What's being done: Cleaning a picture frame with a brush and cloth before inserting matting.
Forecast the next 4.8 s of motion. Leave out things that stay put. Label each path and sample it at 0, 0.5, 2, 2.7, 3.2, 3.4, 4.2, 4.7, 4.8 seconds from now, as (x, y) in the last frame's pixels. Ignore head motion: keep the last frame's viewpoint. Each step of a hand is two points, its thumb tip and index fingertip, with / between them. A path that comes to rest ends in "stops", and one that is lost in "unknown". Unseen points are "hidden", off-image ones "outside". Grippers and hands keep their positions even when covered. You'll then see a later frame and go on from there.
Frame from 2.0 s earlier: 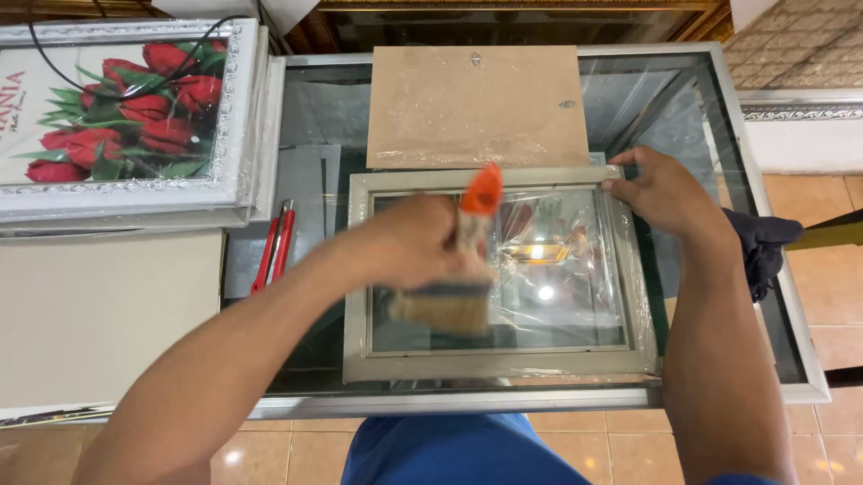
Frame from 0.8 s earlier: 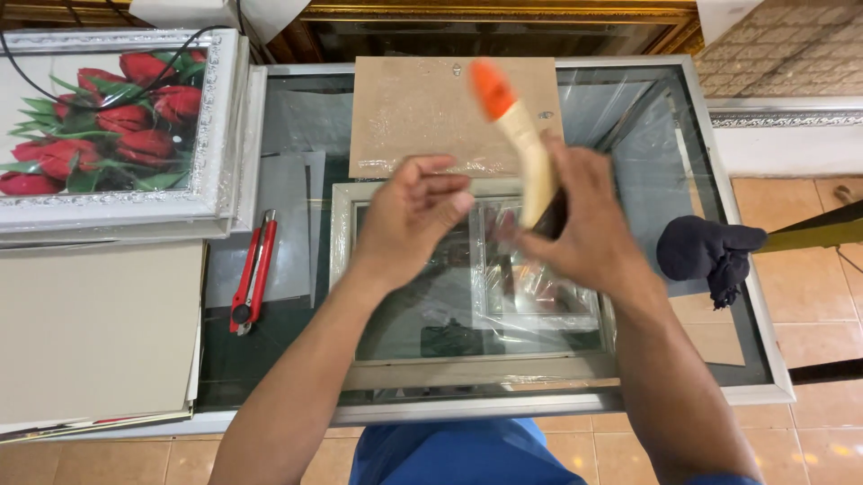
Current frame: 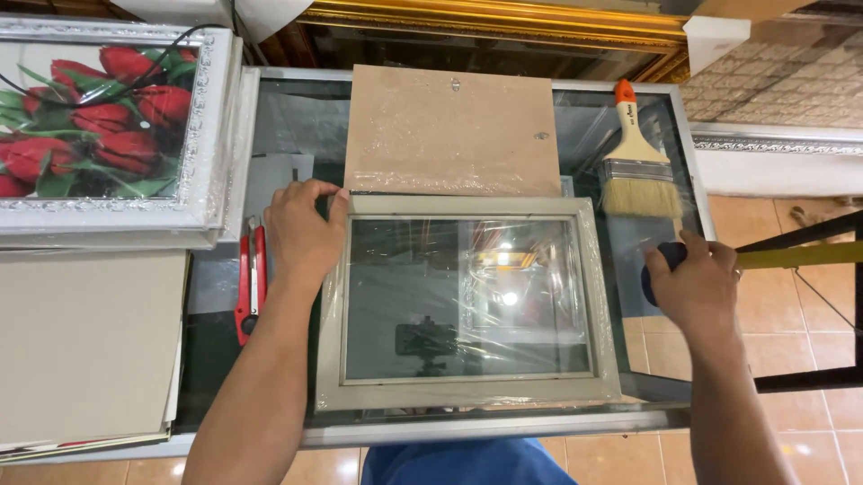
dark navy cloth: (666, 269) (663, 258) (522, 250) (395, 343) (359, 340) (373, 340) (456, 269) (341, 247) (390, 252)
left hand: (342, 197)/(336, 200) (345, 204)/(340, 206) (354, 196)/(347, 203) (351, 196)/(349, 200) (345, 192)/(344, 199) (349, 194)/(346, 201) (346, 191)/(343, 200) (364, 200)/(347, 201) (365, 200)/(347, 202)
right hand: (649, 252)/(684, 236) (647, 283)/(695, 253) (546, 262)/(562, 229) (446, 364)/(433, 335) (399, 366)/(382, 334) (406, 366)/(394, 333) (489, 277)/(504, 250) (365, 263)/(372, 234) (425, 259)/(428, 232)

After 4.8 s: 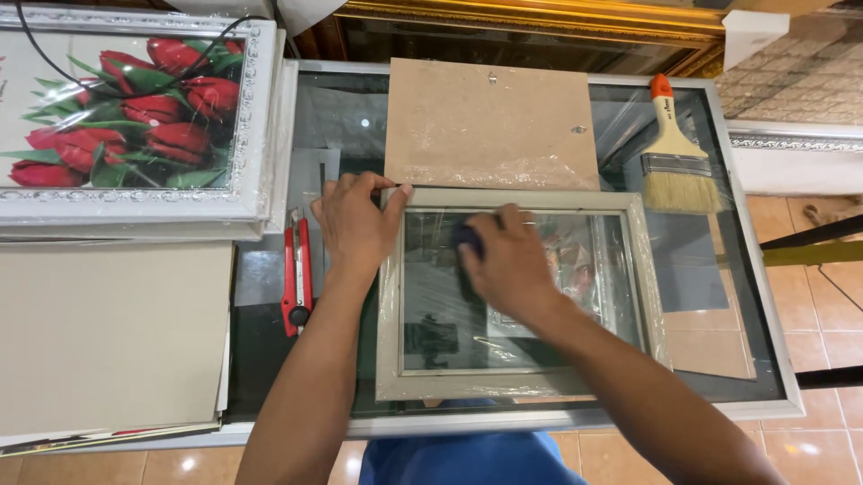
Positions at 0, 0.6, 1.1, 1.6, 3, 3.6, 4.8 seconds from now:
dark navy cloth: (469, 244) (601, 321) (505, 307) (430, 273) (437, 241) (505, 296) (517, 263)
left hand: (408, 192)/(390, 193) (404, 189)/(389, 192) (404, 191)/(387, 192) (407, 192)/(389, 192) (400, 184)/(391, 190) (408, 179)/(391, 169) (528, 283)/(512, 257)
right hand: (465, 252)/(469, 226) (608, 352)/(593, 309) (505, 340)/(507, 297) (430, 299)/(426, 262) (440, 261)/(439, 223) (507, 320)/(498, 268) (536, 288)/(536, 248)

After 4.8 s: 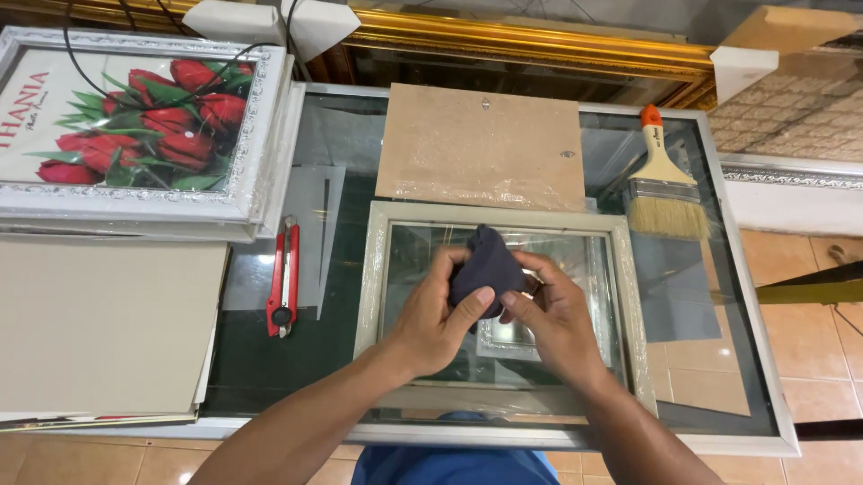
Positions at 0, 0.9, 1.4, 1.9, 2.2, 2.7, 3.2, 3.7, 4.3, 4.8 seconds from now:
dark navy cloth: (487, 272) (554, 244) (511, 254) (571, 252) (576, 267) (511, 252) (464, 278) (607, 284) (440, 298) (573, 339)
left hand: (490, 290)/(481, 266) (544, 255)/(535, 250) (517, 260)/(497, 253) (570, 255)/(551, 248) (578, 266)/(553, 258) (518, 258)/(493, 253) (472, 285)/(445, 281) (612, 293)/(589, 286) (449, 301)/(419, 298) (572, 358)/(566, 334)
right hand: (507, 299)/(510, 260) (627, 242)/(614, 218) (613, 246)/(611, 223) (619, 240)/(614, 219) (615, 241)/(612, 221) stops

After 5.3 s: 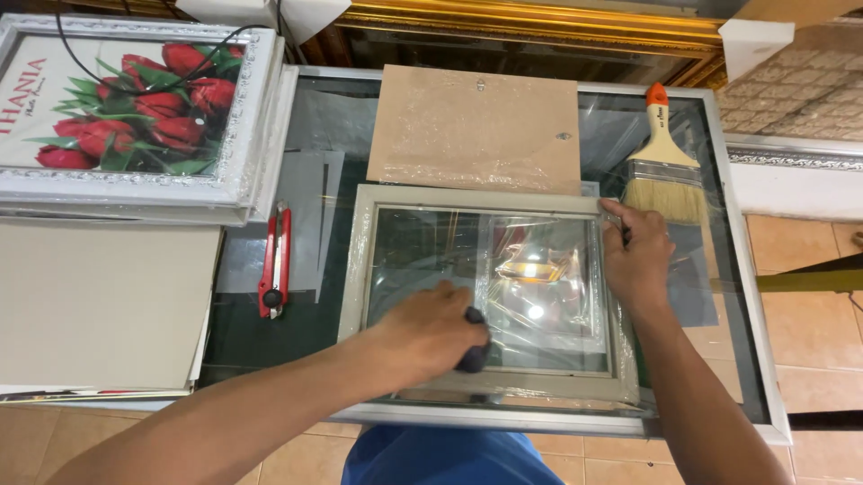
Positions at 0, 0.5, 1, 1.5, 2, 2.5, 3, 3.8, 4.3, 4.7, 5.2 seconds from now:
dark navy cloth: (473, 341) (496, 293) (598, 263) (402, 233) (610, 222) (592, 330) (558, 349) (523, 257) (502, 232) (477, 235) (441, 255)
left hand: (464, 331)/(472, 344) (489, 303)/(487, 290) (597, 273)/(580, 269) (405, 231)/(377, 234) (601, 225)/(578, 233) (578, 336)/(568, 327) (542, 355)/(539, 339) (511, 267)/(514, 248) (490, 245)/(490, 222) (462, 241)/(460, 220) (430, 260)/(430, 239)

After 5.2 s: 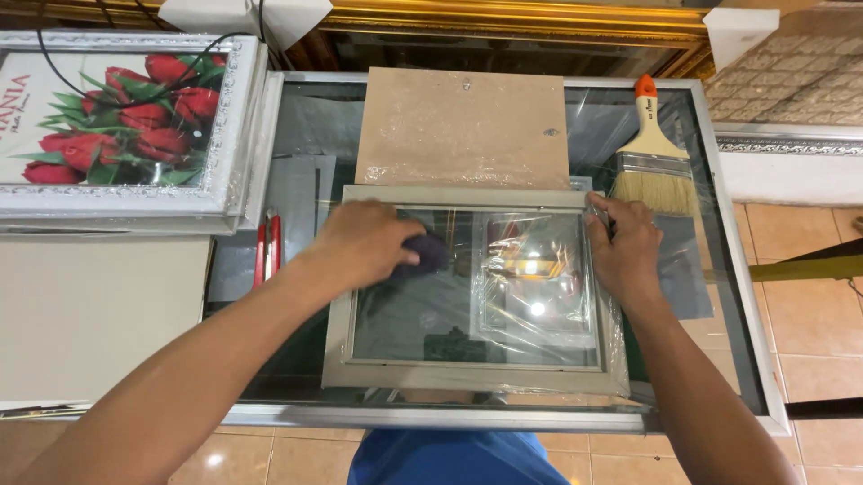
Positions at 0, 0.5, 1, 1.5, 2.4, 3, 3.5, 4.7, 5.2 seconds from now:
dark navy cloth: (423, 253) (415, 331) (564, 334) (469, 311) (504, 257) (388, 224) (582, 212) (393, 240) (568, 251)
left hand: (412, 259)/(413, 238) (395, 331)/(414, 332) (555, 322)/(554, 334) (461, 301)/(470, 313) (503, 272)/(487, 267) (393, 233)/(366, 237) (567, 219)/(554, 221) (353, 197)/(352, 194) (355, 194)/(356, 192)
right hand: (589, 222)/(589, 198) (591, 219)/(590, 198) (593, 220)/(591, 198) (595, 218)/(592, 196) (592, 220)/(591, 199) (593, 221)/(602, 192) (607, 212)/(600, 191) (387, 256)/(397, 228) (563, 262)/(573, 235)

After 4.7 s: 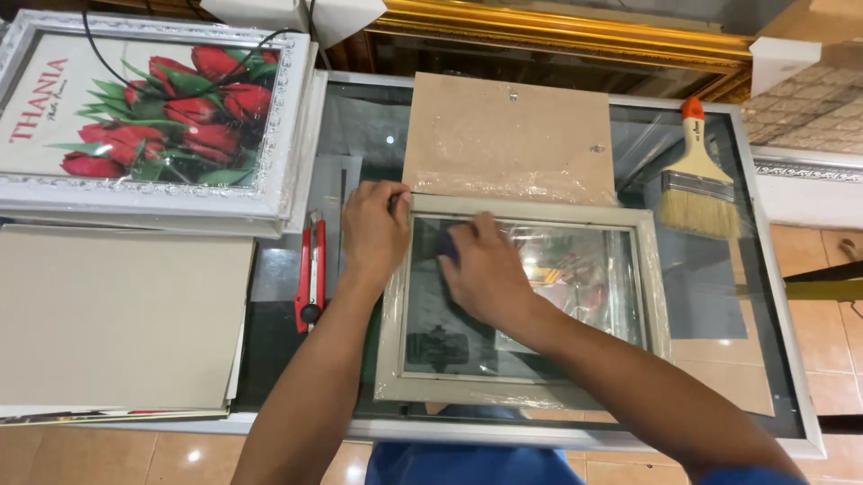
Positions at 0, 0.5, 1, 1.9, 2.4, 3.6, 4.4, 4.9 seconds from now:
dark navy cloth: (448, 245) (615, 266) (434, 271) (492, 251) (619, 337) (418, 312) (420, 275) (536, 274)
right hand: (443, 261)/(451, 234) (610, 277)/(621, 251) (436, 292)/(430, 263) (493, 267)/(496, 236) (624, 374)/(615, 316) (432, 342)/(416, 298) (426, 300)/(423, 252) (539, 302)/(538, 257)

